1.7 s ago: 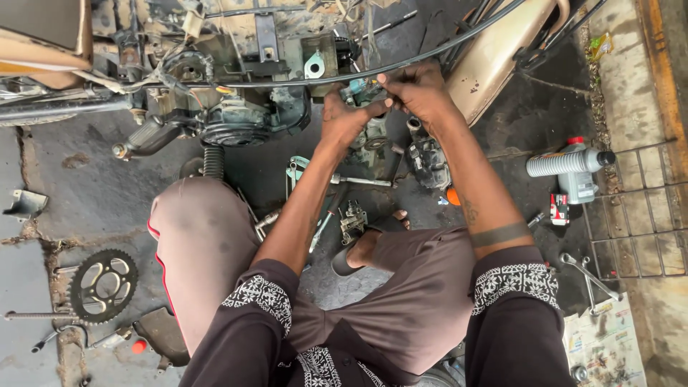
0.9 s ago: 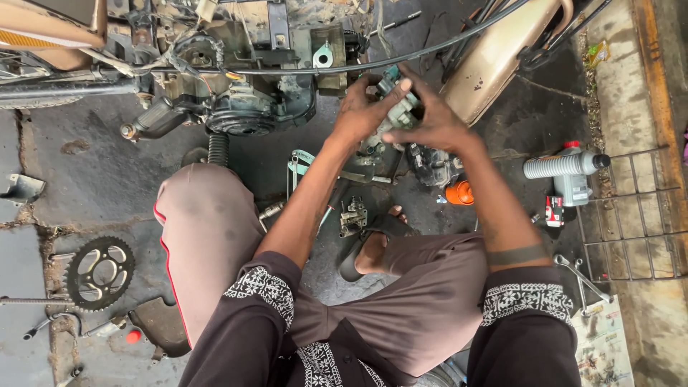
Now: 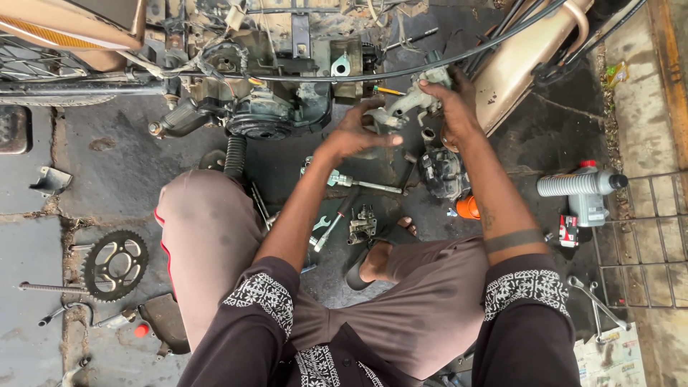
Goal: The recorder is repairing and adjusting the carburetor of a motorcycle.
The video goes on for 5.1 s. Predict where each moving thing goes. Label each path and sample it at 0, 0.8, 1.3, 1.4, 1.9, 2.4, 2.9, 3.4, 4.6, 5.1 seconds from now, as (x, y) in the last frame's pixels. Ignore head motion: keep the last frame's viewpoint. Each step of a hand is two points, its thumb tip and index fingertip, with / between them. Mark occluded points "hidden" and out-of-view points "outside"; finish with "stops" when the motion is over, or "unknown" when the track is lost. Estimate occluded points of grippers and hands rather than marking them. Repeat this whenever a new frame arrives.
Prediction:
grey metal carburetor with curved intake pipe: (420, 96) (397, 96) (381, 107) (380, 107) (382, 105) (389, 100) (384, 85) (385, 86) (381, 77) (379, 76)
throttle cable end with metal slide: (417, 38) (417, 38) (417, 38) (417, 38) (381, 32) (387, 42) (382, 52) (382, 57) stops
left hand: (398, 143)/(383, 103) (401, 129)/(385, 110) (397, 133)/(383, 106) (396, 133)/(382, 104) (398, 132)/(377, 101) (397, 122)/(372, 92) (391, 103)/(351, 69) (389, 104)/(350, 79) (389, 100)/(368, 66) (389, 98)/(365, 63)
right hand: (421, 86)/(436, 66) (399, 80)/(427, 60) (380, 50)/(374, 32) (382, 32)/(381, 24) (366, 38)/(369, 37) (385, 42)/(383, 32) (386, 48)/(383, 40) (385, 56)/(378, 43) (386, 54)/(382, 40) (387, 62)/(380, 46)

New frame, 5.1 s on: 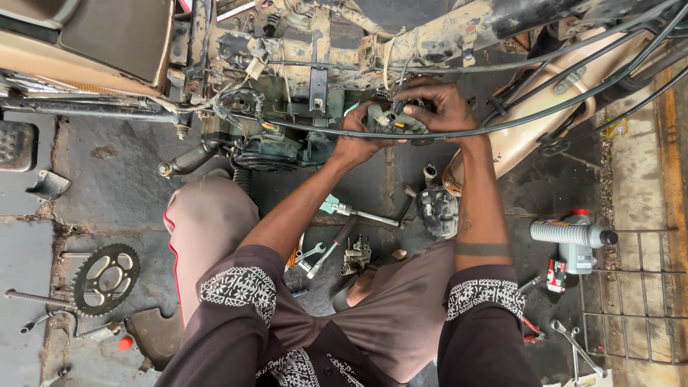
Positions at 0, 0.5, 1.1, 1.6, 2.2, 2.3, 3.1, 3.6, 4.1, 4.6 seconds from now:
throttle cable end with metal slide: (397, 106) (396, 102) (394, 99) (392, 98) (394, 98) (395, 97) (400, 93) stops
left hand: (402, 144)/(382, 107) (402, 144)/(379, 102) (400, 140)/(385, 105) (400, 139)/(383, 105) (408, 132)/(381, 106) (408, 133)/(377, 103) (409, 143)/(391, 115) (413, 136)/(391, 112) (412, 134)/(388, 111) (410, 129)/(382, 107)
right hand: (404, 112)/(399, 97) (404, 104)/(399, 91) (398, 101)/(398, 98) (396, 107)/(394, 102) (395, 103)/(401, 98) (399, 104)/(402, 96) (415, 106)/(418, 83) (411, 114)/(406, 100) (409, 113)/(418, 90) (398, 108)/(406, 92)

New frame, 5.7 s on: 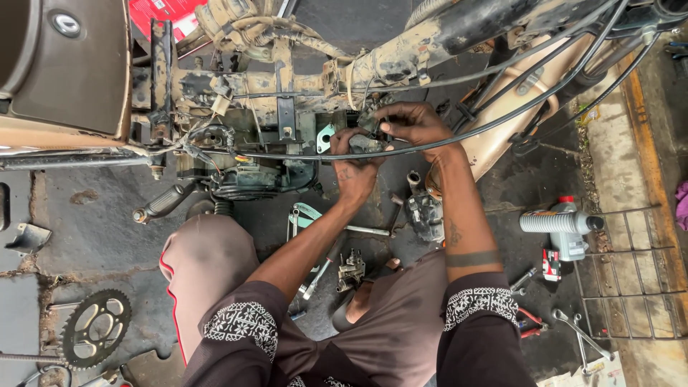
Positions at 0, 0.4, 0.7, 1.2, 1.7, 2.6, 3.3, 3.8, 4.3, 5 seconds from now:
grey metal carburetor with curved intake pipe: (371, 140) (367, 137) (365, 132) (372, 137) (399, 163) (403, 158) (402, 158) (397, 150) (386, 144) (385, 143)
throttle cable end with metal slide: (371, 117) (370, 115) (370, 113) (375, 112) (378, 119) (388, 109) (394, 110) (385, 115) (381, 119) (380, 119)
left hand: (391, 152)/(366, 134) (388, 148)/(365, 128) (380, 149)/(367, 125) (385, 155)/(371, 128) (408, 201)/(401, 177) (373, 197)/(383, 185) (380, 192)/(368, 169) (386, 182)/(377, 149) (395, 164)/(378, 137) (388, 162)/(378, 138)
right hand: (383, 130)/(378, 115) (380, 129)/(376, 112) (381, 126)/(376, 114) (382, 127)/(376, 114) (392, 129)/(386, 116) (402, 123)/(396, 111) (400, 117)/(396, 105) (397, 118)/(397, 103) (390, 115)/(389, 99) (389, 135)/(385, 118)

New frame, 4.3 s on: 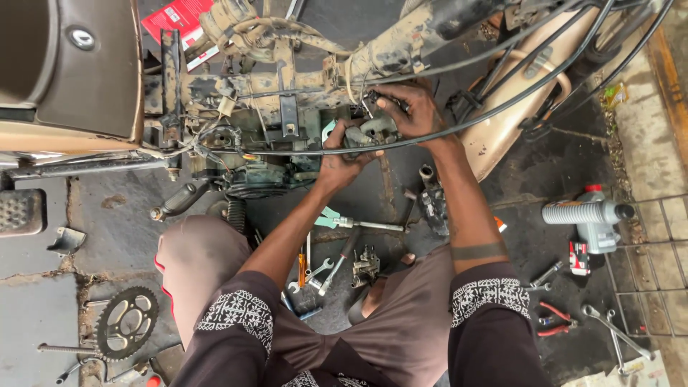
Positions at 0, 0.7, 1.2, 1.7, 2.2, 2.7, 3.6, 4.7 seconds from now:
grey metal carburetor with curved intake pipe: (373, 132) (372, 131) (382, 133) (379, 127) (369, 126) (357, 121) stops
left hand: (384, 152)/(366, 126) (378, 151)/(367, 127) (374, 160)/(362, 139) (376, 154)/(359, 132) (374, 145)/(359, 125) (372, 136)/(358, 111) (376, 133)/(368, 114) (377, 140)/(368, 118)
right hand: (376, 103)/(373, 86) (375, 123)/(369, 105) (387, 109)/(374, 91) (388, 107)/(380, 86) (378, 107)/(372, 98) (378, 117)/(367, 108) (387, 116)/(369, 109) (375, 118)/(364, 104)

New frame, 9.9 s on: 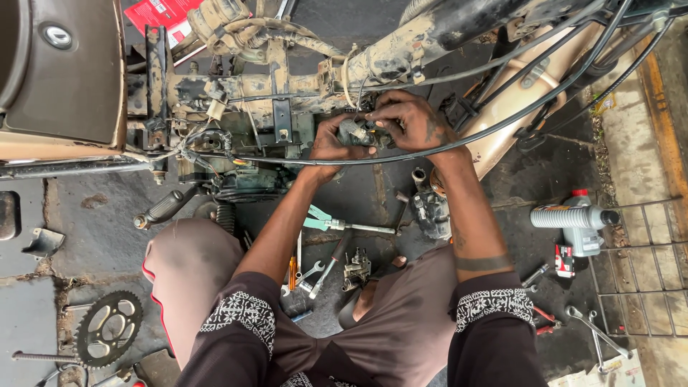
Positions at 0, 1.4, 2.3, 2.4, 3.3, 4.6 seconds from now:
right hand: (378, 127)/(367, 116) (369, 125)/(372, 118) (369, 122)/(364, 112) (369, 118)/(369, 107) (373, 118)/(383, 120) (388, 103)/(368, 131)

